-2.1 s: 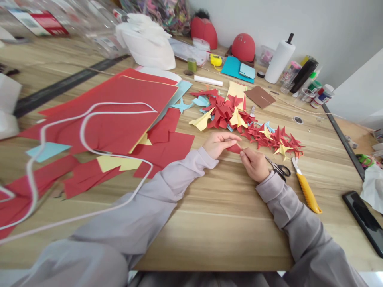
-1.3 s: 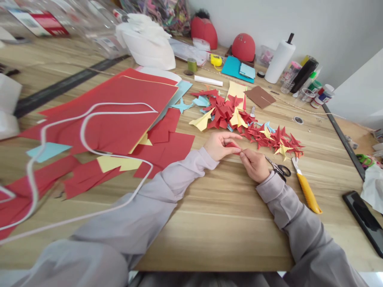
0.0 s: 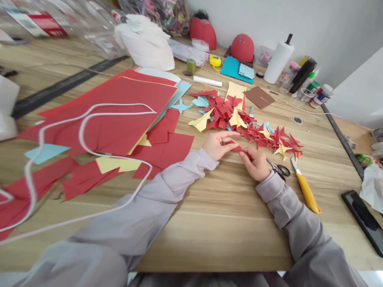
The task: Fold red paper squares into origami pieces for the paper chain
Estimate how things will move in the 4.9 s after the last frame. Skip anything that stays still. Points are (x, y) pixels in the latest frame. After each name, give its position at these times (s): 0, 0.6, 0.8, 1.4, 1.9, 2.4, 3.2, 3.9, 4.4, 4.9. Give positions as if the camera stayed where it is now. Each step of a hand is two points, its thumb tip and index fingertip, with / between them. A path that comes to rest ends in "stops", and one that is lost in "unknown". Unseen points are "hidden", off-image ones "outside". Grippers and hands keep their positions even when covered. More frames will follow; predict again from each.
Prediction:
left hand: (241, 145)/(240, 134) (239, 153)/(240, 141) (238, 152)/(240, 143) (237, 140)/(237, 137) (236, 142)/(240, 138) (241, 143)/(243, 135) (240, 148)/(238, 146) (241, 147)/(236, 147) (241, 147)/(233, 147) (239, 144)/(233, 140)
right hand: (240, 153)/(239, 155) (238, 155)/(235, 155) (238, 155)/(235, 155) (240, 151)/(237, 153) (253, 141)/(253, 140) (248, 142)/(246, 143) (239, 145)/(241, 142) (238, 146)/(240, 143) stops

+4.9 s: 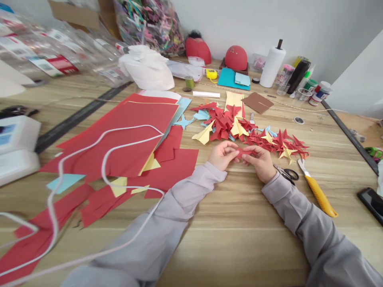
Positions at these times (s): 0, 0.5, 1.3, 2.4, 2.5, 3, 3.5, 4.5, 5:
left hand: (243, 152)/(237, 148) (243, 152)/(237, 147) (244, 156)/(238, 149) (244, 157)/(239, 148) (244, 157)/(240, 148) (237, 154)/(239, 149) (235, 148)/(236, 148) (242, 151)/(245, 147) (243, 150)/(246, 152)

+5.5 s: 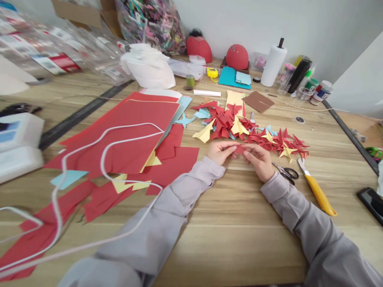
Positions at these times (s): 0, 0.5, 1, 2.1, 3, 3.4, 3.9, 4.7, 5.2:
left hand: (239, 148)/(240, 144) (240, 152)/(240, 146) (241, 152)/(241, 147) stops

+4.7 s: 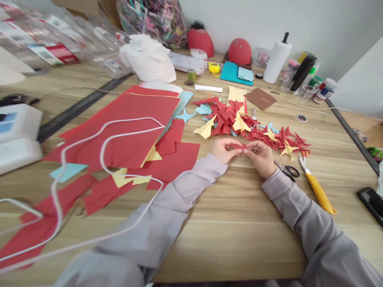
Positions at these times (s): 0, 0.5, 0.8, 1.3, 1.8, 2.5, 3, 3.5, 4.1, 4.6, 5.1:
red folded paper piece: (242, 147) (241, 148) (241, 148) (242, 147) (241, 148) (241, 147) (245, 144) (247, 140) (250, 142) stops
left hand: (245, 151)/(242, 146) (245, 151)/(242, 145) (244, 151)/(241, 145) (243, 147)/(240, 143) (243, 147)/(240, 145) (241, 144)/(241, 141) (240, 145)/(240, 139) (240, 144)/(238, 141) (242, 146)/(239, 145) (244, 147)/(242, 146) (247, 152)/(247, 153)
right hand: (243, 150)/(246, 147) (242, 153)/(245, 146) (243, 152)/(245, 147) (245, 150)/(246, 146) (243, 151)/(245, 148) (244, 150)/(246, 147) (254, 145)/(255, 143) (259, 143)/(259, 141) (242, 151)/(239, 150) (243, 149)/(244, 150) (245, 153)/(250, 151)

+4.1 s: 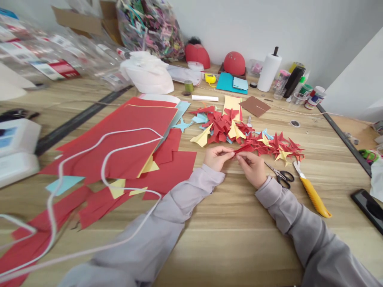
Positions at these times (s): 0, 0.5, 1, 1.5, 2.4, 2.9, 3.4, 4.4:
red folded paper piece: (245, 149) (247, 149) (247, 150) (250, 157) (238, 169) (237, 167) (247, 149) (249, 148)
left hand: (237, 153)/(234, 151) (239, 154)/(237, 153) (242, 159)/(242, 159) (239, 152)/(238, 155) (238, 161)/(240, 157) (231, 144)/(234, 147) (240, 156)/(231, 153) (245, 158)/(240, 164)
right hand: (237, 158)/(234, 157) (238, 156)/(239, 156) (241, 159)/(245, 157) (252, 159)/(251, 158) (245, 175)/(237, 170) (245, 174)/(238, 168) (246, 158)/(247, 155) (244, 154)/(247, 153)

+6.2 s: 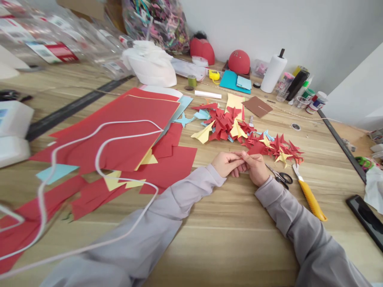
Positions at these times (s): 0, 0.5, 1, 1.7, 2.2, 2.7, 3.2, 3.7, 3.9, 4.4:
red folded paper piece: (254, 150) (253, 149) (254, 150) (250, 153) (246, 144) (245, 144) (247, 144) (245, 145) (248, 145) (250, 149)
left hand: (250, 161)/(245, 169) (248, 159)/(243, 167) (248, 163)/(244, 169) (249, 162)/(245, 167) (245, 156)/(241, 148) (241, 154)/(241, 149) (242, 152)/(242, 160) (239, 155)/(241, 155) stops
right hand: (241, 153)/(244, 169) (241, 153)/(242, 167) (246, 150)/(238, 156) (250, 147)/(239, 154) (244, 151)/(245, 152) (244, 152)/(244, 152) (242, 153)/(244, 153) (242, 153)/(244, 154) (242, 154)/(243, 155) (241, 156)/(242, 157)

